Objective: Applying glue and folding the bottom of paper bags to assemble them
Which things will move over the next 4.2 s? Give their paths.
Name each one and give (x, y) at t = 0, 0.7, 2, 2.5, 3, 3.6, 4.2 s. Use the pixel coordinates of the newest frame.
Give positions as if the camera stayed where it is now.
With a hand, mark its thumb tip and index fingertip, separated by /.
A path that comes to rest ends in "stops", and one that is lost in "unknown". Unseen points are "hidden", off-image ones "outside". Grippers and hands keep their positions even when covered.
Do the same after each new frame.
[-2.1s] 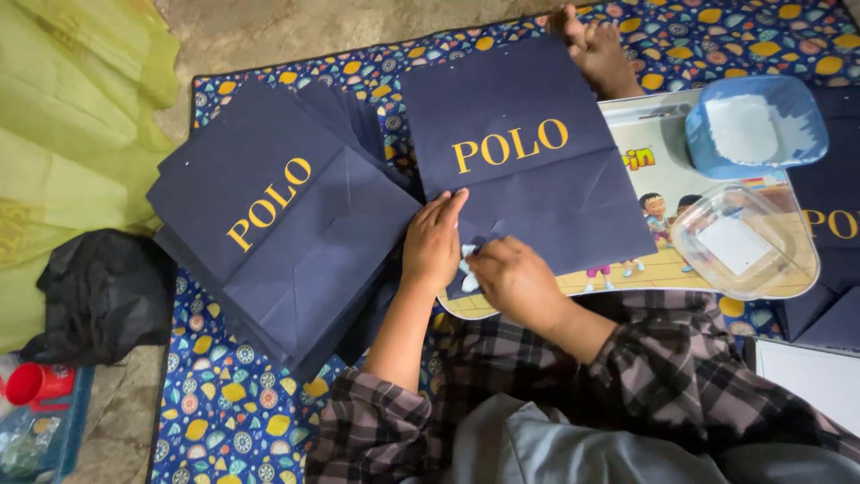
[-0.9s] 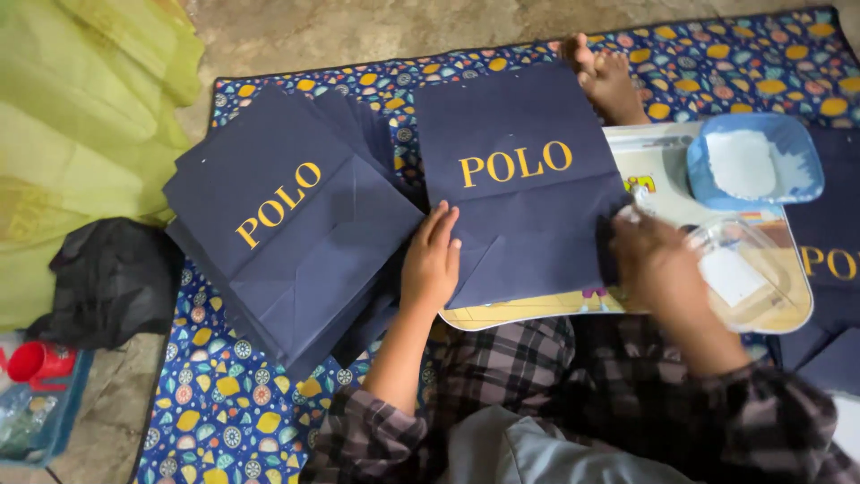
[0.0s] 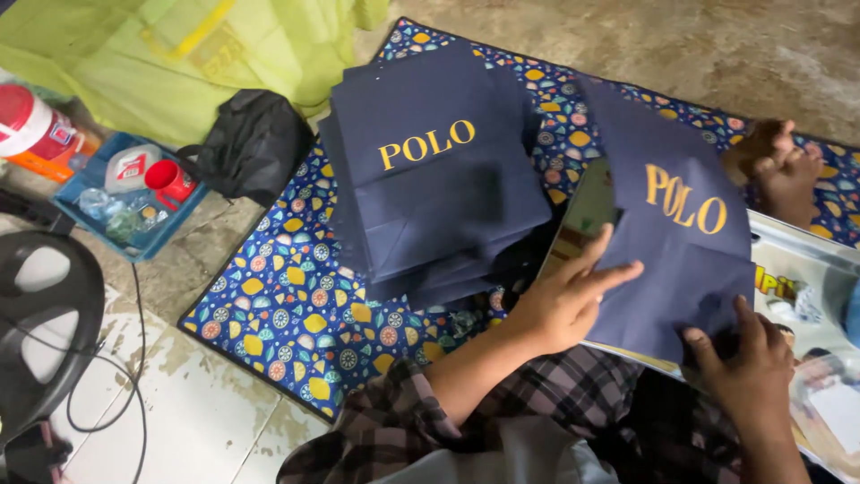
navy POLO paper bag: (676, 226) (439, 163) stops
small crumpled white cloth: (798, 307) (798, 307) (798, 307) hidden hidden (448, 125) (676, 193)
left hand: (590, 289)/(632, 266) (408, 241)/(384, 210) (446, 258)/(425, 221) (449, 257)/(426, 221) (451, 256)/(429, 220) (456, 263)/(430, 225) (455, 264)/(430, 229)
right hand: (689, 338)/(741, 299) (506, 237)/(524, 194) (688, 313)/(699, 291) (786, 315)/(766, 301) (615, 209)/(617, 200) (456, 131)/(446, 128) (688, 203)/(680, 189)

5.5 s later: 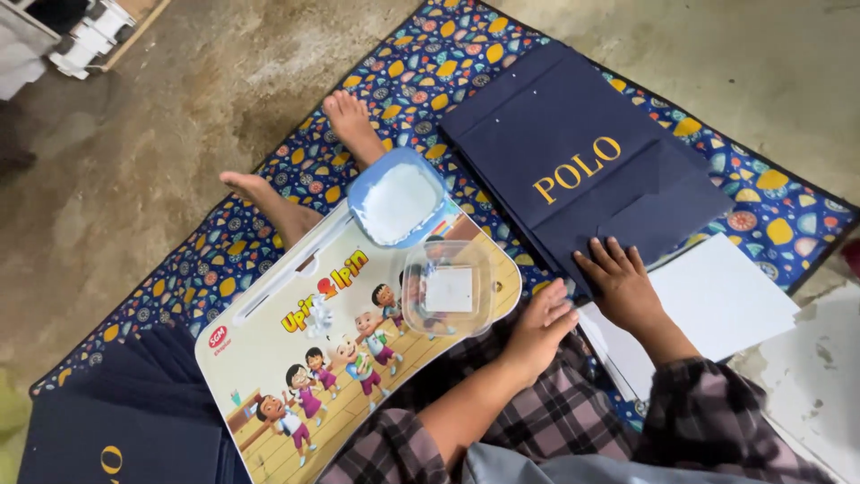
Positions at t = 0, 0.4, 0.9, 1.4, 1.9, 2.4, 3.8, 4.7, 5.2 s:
navy POLO paper bag: (591, 181) (593, 247) (669, 226) (420, 235) (230, 394) (242, 379) (294, 313) stops
left hand: (575, 314)/(556, 283) (574, 292)/(559, 274) (597, 338)/(605, 300) (336, 432)/(321, 396) outside/(165, 464) (217, 467)/(178, 447) (277, 394)/(232, 375) (274, 395)/(258, 380) (286, 406)/(274, 386)
right hand: (595, 290)/(575, 255) (581, 365)/(580, 307) (693, 308)/(695, 293) (558, 328)/(583, 284) (348, 366)/(348, 314) (329, 327)/(337, 289) (376, 329)/(368, 302) (368, 334)/(364, 296) (369, 339)/(361, 307)

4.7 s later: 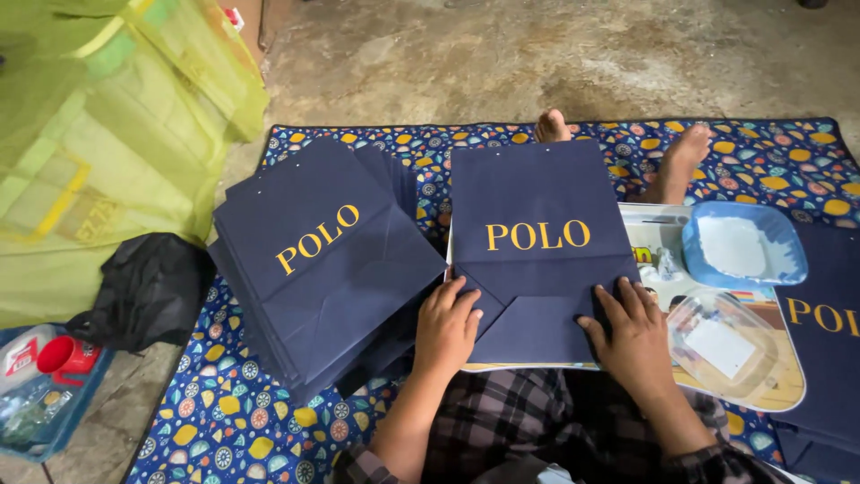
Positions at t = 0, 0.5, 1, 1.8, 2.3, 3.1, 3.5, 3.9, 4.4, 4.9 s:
left hand: (480, 310)/(478, 289) (485, 324)/(482, 303) (488, 329)/(482, 304) (499, 340)/(484, 304) (507, 326)/(485, 304) (510, 292)/(487, 242) (512, 280)/(483, 242) (516, 281)/(482, 256) (521, 303)/(489, 259) (500, 300)/(514, 270)
right hand: (579, 319)/(597, 287) (585, 324)/(596, 294) (588, 327)/(600, 293) (633, 369)/(611, 345) (649, 407)/(614, 376) (645, 412)/(610, 380) (644, 412)/(608, 380) (644, 415)/(608, 379) (639, 414)/(603, 379) (643, 407)/(604, 378)

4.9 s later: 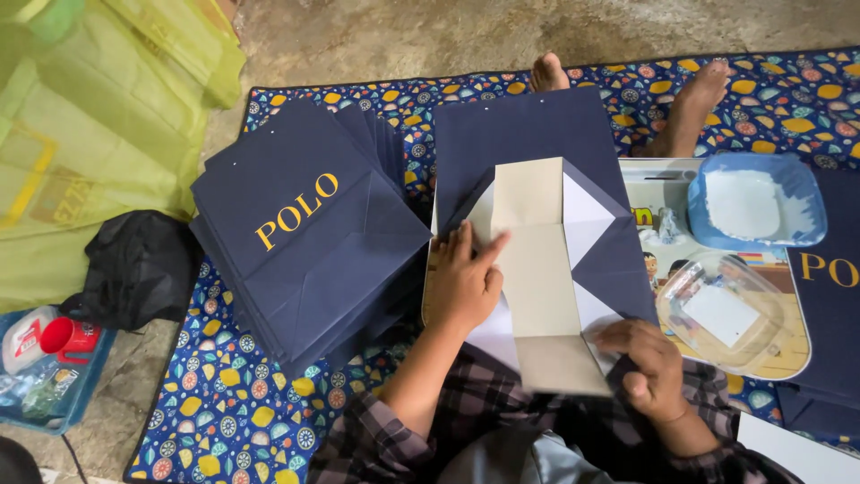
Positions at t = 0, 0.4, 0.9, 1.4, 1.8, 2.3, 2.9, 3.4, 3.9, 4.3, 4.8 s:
small thin glue applicator: hidden hidden hidden hidden hidden hidden hidden (731, 296) (756, 195) (721, 188) (755, 206)
left hand: (491, 269)/(505, 236) (510, 291)/(499, 253) (464, 268)/(467, 219) (468, 275)/(470, 225) (465, 276)/(466, 228) (455, 278)/(457, 230) stops
right hand: (637, 380)/(598, 347) (592, 322)/(579, 285) (568, 290)/(569, 254) (546, 285)/(561, 266) (571, 277)/(606, 263) (651, 257)/(654, 242) (732, 240)/(732, 237) (748, 315)/(755, 308) (795, 210)/(790, 208) (745, 185)/(745, 191) (792, 218)/(789, 226)

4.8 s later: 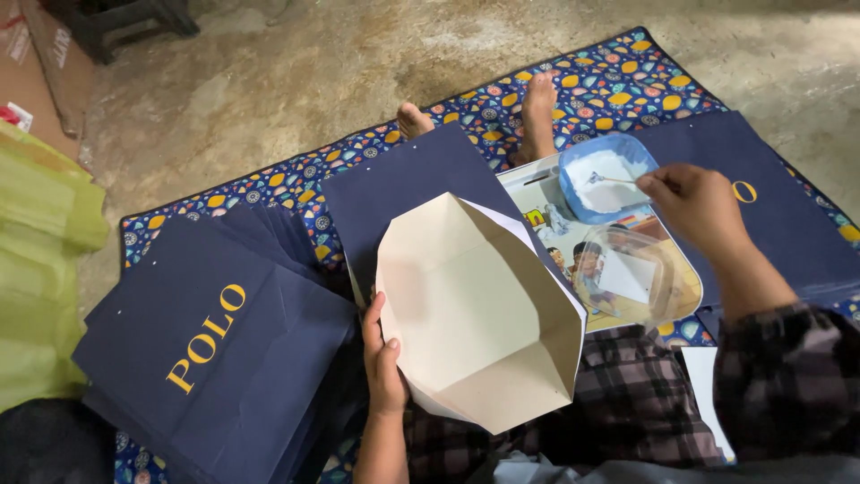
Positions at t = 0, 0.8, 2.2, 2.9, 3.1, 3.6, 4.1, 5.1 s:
navy POLO paper bag: (450, 273) (449, 274) (430, 275) (430, 274) (430, 277) (433, 284) (433, 279) (431, 274)
small thin glue applicator: (614, 180) (603, 212) (410, 297) (440, 325) (460, 284) (496, 331) (447, 277) (435, 354)
right hand: (643, 181)/(645, 187) (614, 211)/(613, 217) (427, 286)/(441, 287) (444, 302)/(462, 295) (476, 258)/(490, 261) (523, 305)/(532, 315) (464, 267)/(477, 274) (448, 318)/(461, 327)

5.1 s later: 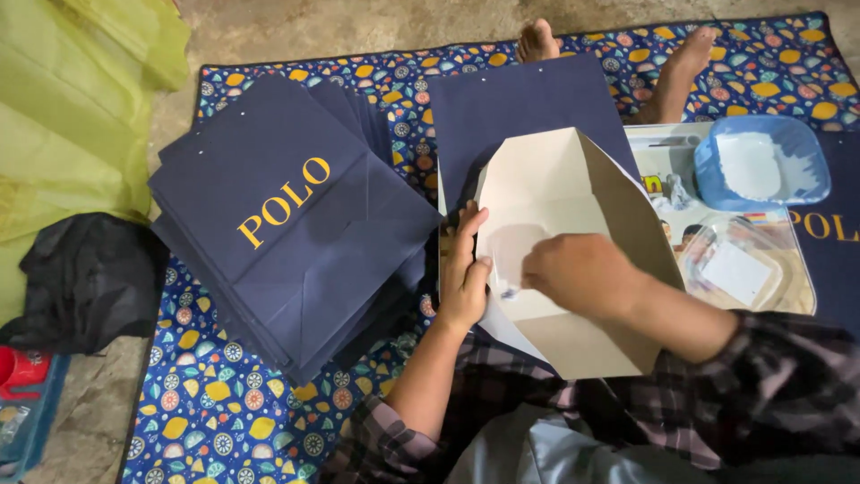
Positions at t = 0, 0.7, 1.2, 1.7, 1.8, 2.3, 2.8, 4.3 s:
small thin glue applicator: (515, 290) (624, 269) (610, 214) (634, 271) (654, 220) (744, 164) (770, 170) (636, 263)
right hand: (540, 260)/(551, 272) (664, 271)/(656, 281) (637, 200)/(634, 210) (671, 271)/(670, 280) (700, 225)/(696, 225) (784, 159)/(781, 160) (802, 171)/(802, 181) (678, 255)/(673, 268)

